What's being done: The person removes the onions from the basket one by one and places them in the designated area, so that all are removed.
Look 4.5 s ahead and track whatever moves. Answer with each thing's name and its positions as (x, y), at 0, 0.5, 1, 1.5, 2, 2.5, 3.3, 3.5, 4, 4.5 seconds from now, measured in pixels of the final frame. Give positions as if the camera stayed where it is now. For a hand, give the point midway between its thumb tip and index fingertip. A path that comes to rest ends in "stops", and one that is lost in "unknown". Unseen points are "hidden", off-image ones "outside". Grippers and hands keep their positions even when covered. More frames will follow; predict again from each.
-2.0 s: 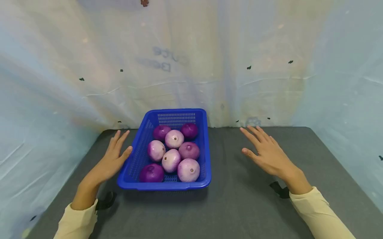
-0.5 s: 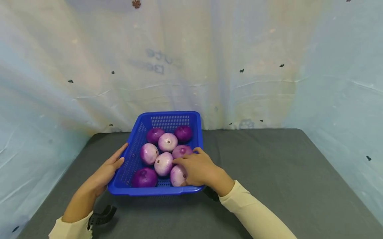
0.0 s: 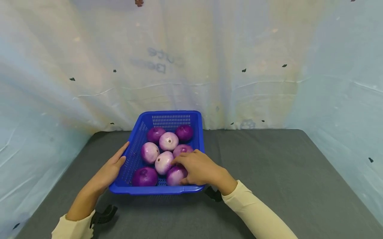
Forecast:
dark purple onion with pale base: (177, 176) (178, 177) (178, 176) (178, 173) (191, 153) (208, 142) (224, 135) (227, 134) (227, 137) (227, 140)
right hand: (172, 175) (170, 177) (173, 176) (173, 173) (188, 153) (205, 141) (222, 134) (224, 133) (224, 136) (224, 140)

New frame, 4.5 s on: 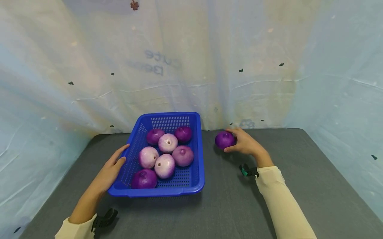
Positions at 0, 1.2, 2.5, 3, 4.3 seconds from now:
right hand: (223, 140) (224, 142) (178, 156) (177, 160) (173, 156)

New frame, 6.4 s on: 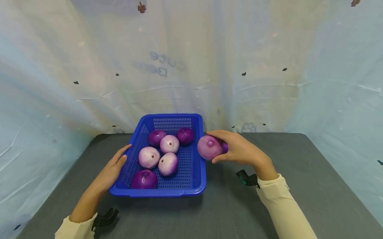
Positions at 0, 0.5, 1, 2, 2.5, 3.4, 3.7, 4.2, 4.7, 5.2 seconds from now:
light pinkish-purple onion: (210, 147) (217, 144) (223, 141) (229, 139) (234, 138) (241, 137) (244, 137) (246, 137) (248, 138) (250, 140)
right hand: (208, 148) (214, 145) (220, 142) (227, 139) (232, 138) (238, 137) (241, 136) (243, 136) (246, 137) (247, 138)

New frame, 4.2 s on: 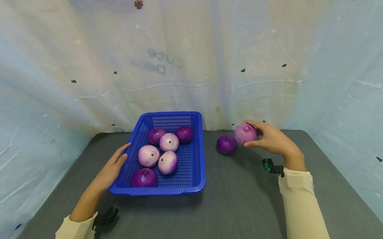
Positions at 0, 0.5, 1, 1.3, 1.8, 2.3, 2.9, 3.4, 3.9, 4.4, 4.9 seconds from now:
light pinkish-purple onion: (246, 134) (248, 135) (249, 136) (250, 137) (251, 139) (251, 141) stops
right hand: (243, 133) (246, 134) (247, 135) (248, 136) (249, 138) (248, 140) (249, 142) stops

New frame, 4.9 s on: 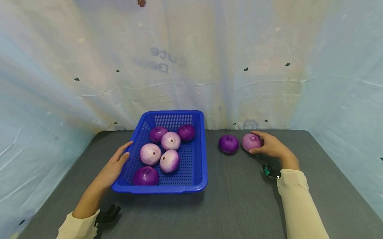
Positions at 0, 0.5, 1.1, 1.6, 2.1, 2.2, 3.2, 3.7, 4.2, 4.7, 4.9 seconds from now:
magenta onion with pale base: (169, 161) (169, 161) (169, 161) (169, 161) (169, 161) (169, 161) (168, 167) (171, 164) (173, 167) (172, 171) (172, 173)
right hand: (248, 142) (249, 141) (241, 133) (213, 137) (181, 154) (177, 156) (165, 164) (162, 157) (168, 168) (168, 170) (168, 173)

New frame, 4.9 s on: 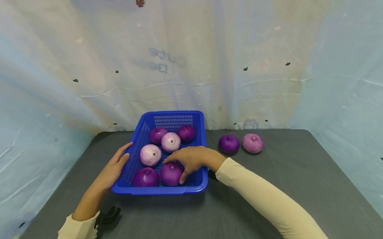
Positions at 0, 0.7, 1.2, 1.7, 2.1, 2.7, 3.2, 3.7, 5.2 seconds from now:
magenta onion with pale base: (172, 174) (171, 162) (192, 155) (203, 152) (212, 149) (227, 138) (242, 132) (249, 129) (269, 130)
right hand: (168, 174) (168, 161) (189, 156) (201, 153) (210, 149) (226, 139) (241, 132) (248, 130) (269, 129)

